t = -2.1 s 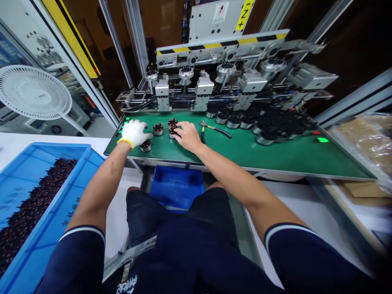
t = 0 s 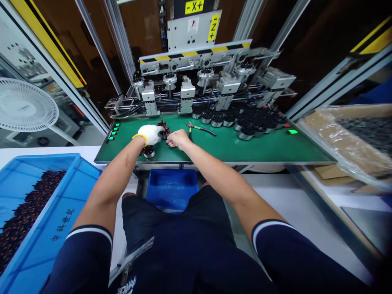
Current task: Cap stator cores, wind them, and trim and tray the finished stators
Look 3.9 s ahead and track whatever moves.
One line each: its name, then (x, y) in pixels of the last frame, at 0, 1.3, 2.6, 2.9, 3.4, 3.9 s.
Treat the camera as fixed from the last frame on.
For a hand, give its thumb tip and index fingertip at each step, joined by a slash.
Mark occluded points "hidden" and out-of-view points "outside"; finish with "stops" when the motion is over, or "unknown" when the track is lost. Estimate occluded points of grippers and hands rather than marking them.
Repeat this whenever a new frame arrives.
yellow-handled cutting pliers: (195, 129) (195, 129) (194, 132) (203, 139) (183, 194) (181, 193)
copper-wound stator: (162, 126) (162, 125) (148, 152) (144, 160) (147, 171) (145, 172)
copper-wound stator: (164, 133) hidden (146, 139) stops
left hand: (159, 139)/(162, 130) (161, 129)/(161, 116) (159, 161)/(146, 136) (158, 169)/(135, 142) (160, 178)/(141, 153) (157, 179)/(139, 155)
right hand: (162, 134)/(165, 139) (161, 129)/(163, 132) (195, 138)/(196, 131) (204, 140)/(197, 137) (188, 217)/(177, 184) (188, 214)/(175, 183)

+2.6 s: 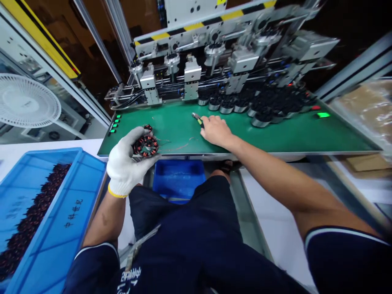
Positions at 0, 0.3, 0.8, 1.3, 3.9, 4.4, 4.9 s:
yellow-handled cutting pliers: (200, 122) (209, 130) (185, 189) (183, 187) hidden (197, 124) (195, 127)
copper-wound stator: (145, 147) (140, 156) (145, 167) (144, 167) hidden hidden hidden
left hand: (159, 155)/(143, 129) (157, 164)/(130, 137) (160, 174)/(138, 148) (158, 174)/(137, 150) unknown
right hand: (200, 129)/(201, 120) (209, 130)/(202, 127) (190, 213)/(178, 179) (190, 210)/(176, 179) unknown

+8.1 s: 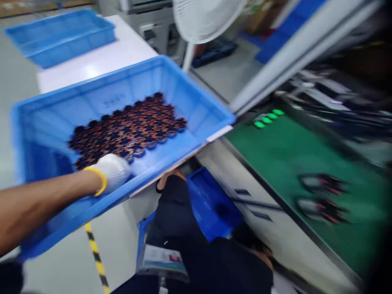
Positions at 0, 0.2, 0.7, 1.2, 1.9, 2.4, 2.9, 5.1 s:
copper-wound stator: (322, 210) (322, 210) (322, 210) (322, 210) (324, 209) outside (348, 289) hidden

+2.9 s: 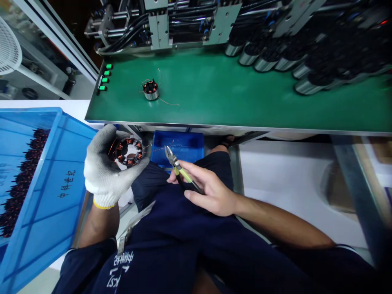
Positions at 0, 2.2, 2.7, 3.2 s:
yellow-handled cutting pliers: (180, 171) hidden (202, 81) (219, 88)

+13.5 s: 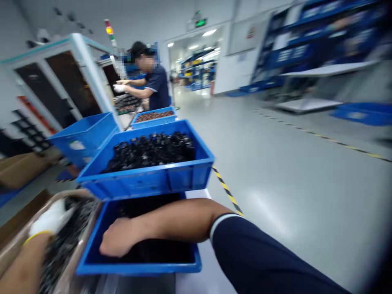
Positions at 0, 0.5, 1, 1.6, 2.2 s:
right hand: (112, 249)/(117, 256) (115, 233)/(118, 240) (115, 232)/(115, 228) outside unknown

